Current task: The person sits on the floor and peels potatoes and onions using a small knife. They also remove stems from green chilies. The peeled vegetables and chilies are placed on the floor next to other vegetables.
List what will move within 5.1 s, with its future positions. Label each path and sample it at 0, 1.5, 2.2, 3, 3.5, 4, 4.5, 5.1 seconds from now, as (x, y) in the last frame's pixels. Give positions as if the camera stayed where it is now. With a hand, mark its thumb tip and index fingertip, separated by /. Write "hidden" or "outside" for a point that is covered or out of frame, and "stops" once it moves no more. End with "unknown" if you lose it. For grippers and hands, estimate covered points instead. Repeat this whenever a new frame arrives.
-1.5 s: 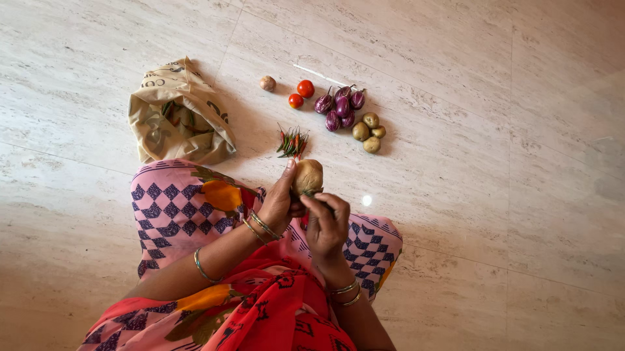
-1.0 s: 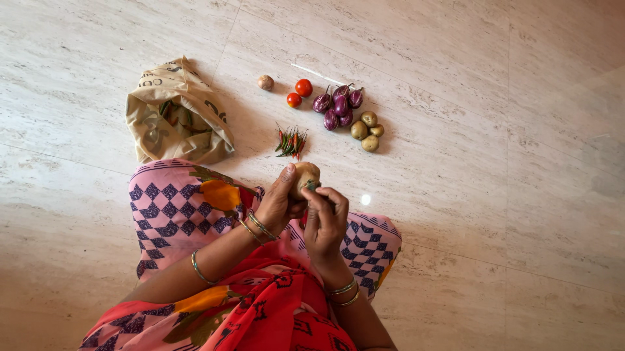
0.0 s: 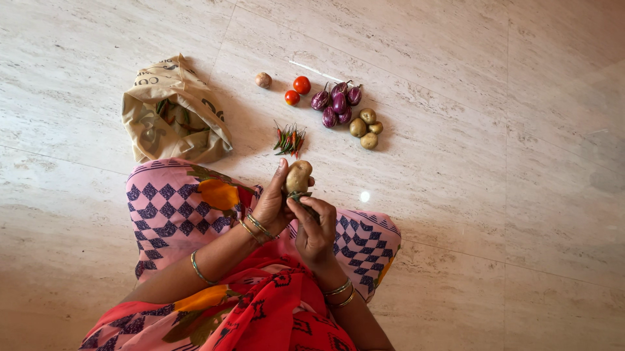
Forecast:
light brown potato: (298, 177) (308, 192) (305, 186) (306, 185) (302, 180) (306, 188) (301, 187) (303, 194)
small dark green scraper: (298, 197) (320, 178) (322, 177) (318, 179) (316, 189) (317, 183) (316, 185) (312, 180)
left hand: (279, 163)/(304, 175) (295, 172)/(314, 181) (297, 171)/(310, 174) (298, 175)/(307, 173) (287, 166)/(310, 166) (298, 173)/(322, 173) (286, 164)/(316, 170) (295, 177)/(304, 201)
right hand: (301, 212)/(291, 201) (328, 186)/(322, 176) (324, 184)/(321, 175) (323, 189)/(318, 180) (315, 198)/(314, 189) (322, 195)/(316, 184) stops

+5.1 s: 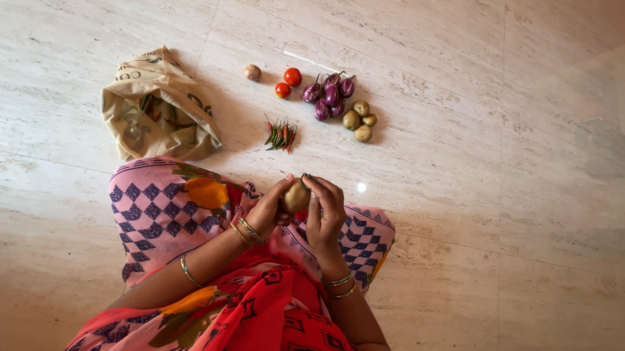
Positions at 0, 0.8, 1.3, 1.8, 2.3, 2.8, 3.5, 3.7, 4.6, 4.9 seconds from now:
light brown potato: (297, 195) (354, 142) (359, 126) stops
small dark green scraper: (306, 178) hidden hidden (306, 178) (291, 199) (285, 201) (289, 190) (294, 186) (300, 189) (295, 188)
green chili: hidden hidden hidden hidden hidden hidden hidden (217, 141) (303, 177) (297, 179)
left hand: (289, 175)/(298, 198) (237, 165)/(245, 159) (244, 163)/(252, 162) (247, 162)/(255, 159) (164, 106)/(165, 102) (181, 108)/(172, 95) (179, 128)/(175, 124) (216, 144)/(217, 138) (293, 191)/(299, 173) (292, 191)/(296, 174)
right hand: (313, 191)/(307, 179) (342, 145)/(363, 141) (348, 132)/(371, 126) (311, 174)/(308, 176) (286, 198)/(285, 192) (281, 199)/(281, 194) (288, 190)/(285, 181) (296, 187)/(293, 178) (303, 196)/(303, 186) (297, 197)/(296, 186)

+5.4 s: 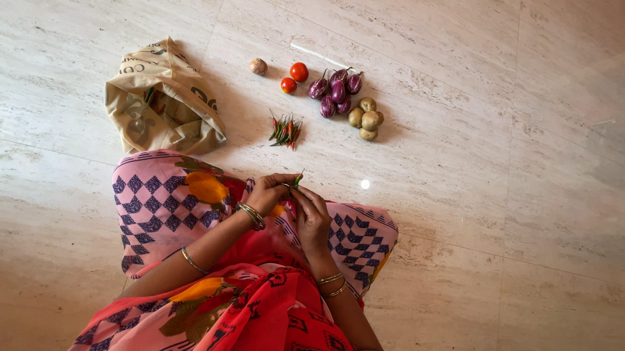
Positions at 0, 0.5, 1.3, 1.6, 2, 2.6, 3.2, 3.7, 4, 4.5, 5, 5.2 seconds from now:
small dark green scraper: (292, 188) (293, 192) (294, 195) (298, 198) (297, 199) (294, 197) (301, 182) (298, 184) (306, 177) (305, 177) (287, 189) (287, 187)
green chili: (297, 180) (273, 138) hidden hidden hidden hidden hidden hidden hidden hidden hidden hidden
long green chili: hidden hidden hidden hidden hidden hidden (288, 160) (302, 171) (302, 177) (301, 179) (293, 177) (293, 177)
left hand: (288, 187)/(298, 177) (274, 138)/(271, 132) (216, 117)/(217, 117) (166, 112)/(164, 108) (174, 110)/(160, 97) (159, 109)/(158, 108) (279, 168)/(282, 159) (295, 190)/(299, 169) (294, 192)/(299, 175) (292, 193)/(298, 173) (283, 189)/(290, 176) (282, 186)/(290, 177)
right hand: (295, 199)/(294, 189) (296, 198)/(293, 191) (297, 200)/(295, 193) (301, 204)/(298, 196) (299, 205)/(298, 199) (297, 200)/(294, 194) (305, 189)/(304, 179) (301, 194)/(299, 182) (309, 186)/(309, 175) (308, 188)/(306, 176) (292, 198)/(289, 186) (291, 198)/(288, 185)

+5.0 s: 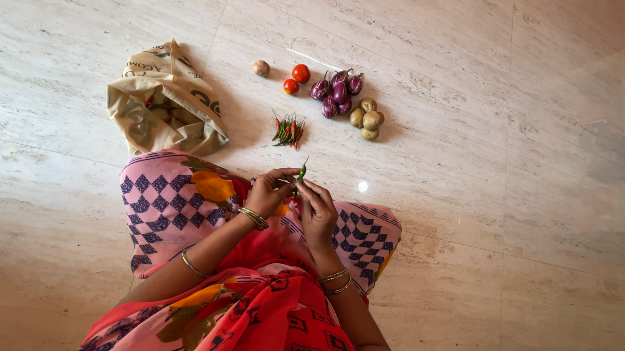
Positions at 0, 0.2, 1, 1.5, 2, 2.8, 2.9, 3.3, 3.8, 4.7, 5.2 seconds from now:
small dark green scraper: (298, 184) (297, 182) hidden hidden hidden (296, 199) (295, 196) (298, 195) (301, 193) (306, 183) (299, 200)
long green chili: (302, 174) (301, 174) (281, 137) (282, 129) hidden hidden hidden hidden hidden hidden hidden
left hand: (292, 186)/(299, 173) (290, 183)/(298, 174) (281, 143)/(278, 135) (278, 126)/(282, 124) (208, 108)/(204, 106) (179, 119)/(177, 115) (178, 118)/(176, 114) (180, 118)/(178, 113) (186, 123)/(187, 117) (294, 194)/(298, 179) (295, 201)/(301, 179)
right hand: (302, 193)/(299, 182) (301, 193)/(298, 180) (298, 195)/(294, 187) (297, 197)/(293, 189) (298, 200)/(294, 192) (299, 204)/(295, 197) (298, 203)/(294, 195) (302, 200)/(298, 192) (305, 197)/(301, 189) (309, 190)/(311, 177) (305, 205)/(303, 193)

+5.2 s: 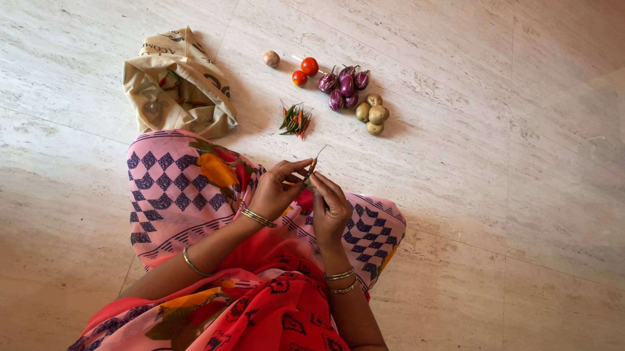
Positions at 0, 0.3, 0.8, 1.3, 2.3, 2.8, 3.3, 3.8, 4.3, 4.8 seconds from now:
small dark green scraper: (309, 181) (316, 175) (320, 176) (310, 178) hidden hidden hidden (289, 183) (291, 187) (294, 186)
orange-brown chili: (312, 167) (316, 172) (317, 178) (312, 171) (316, 179) (317, 165) (290, 113) hidden hidden hidden
left hand: (304, 184)/(311, 162) (308, 187)/(315, 166) (310, 190)/(318, 170) (302, 188)/(310, 169) (308, 173)/(312, 170) (313, 165)/(310, 160) (289, 117)/(288, 113) (235, 90)/(233, 90) (205, 114)/(203, 113) (201, 107)/(196, 98)
right hand: (315, 187)/(314, 175) (322, 183)/(321, 171) (325, 183)/(325, 173) (316, 184)/(314, 173) (290, 191)/(288, 185) (291, 186)/(287, 183) (290, 183)/(285, 176) (293, 184)/(289, 178) stops

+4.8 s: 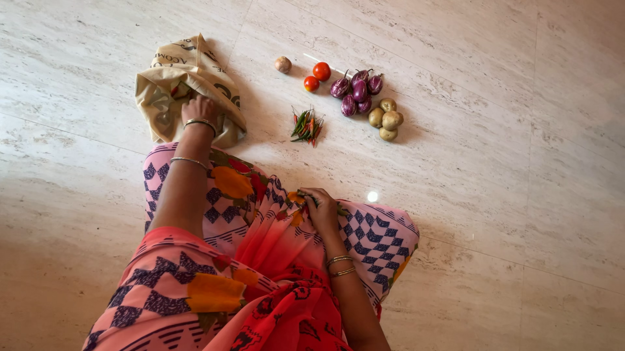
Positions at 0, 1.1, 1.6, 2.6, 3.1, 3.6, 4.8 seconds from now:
small dark green scraper: (304, 196) (322, 173) (308, 178) (307, 178) hidden hidden (298, 182)
small thin chili: hidden (319, 171) (307, 177) (306, 175) (302, 172) (299, 172) hidden
left hand: (212, 115)/(207, 106) (313, 177)/(316, 169) (305, 185)/(307, 175) (301, 177)/(304, 172) (299, 171)/(301, 174) (297, 171)/(298, 172) (278, 117)/(280, 114)
right hand: (305, 196)/(301, 188) (325, 179)/(327, 169) (313, 181)/(312, 170) (313, 182)/(310, 172) (308, 184)/(305, 175) (305, 186)/(300, 176) (303, 185)/(298, 178)

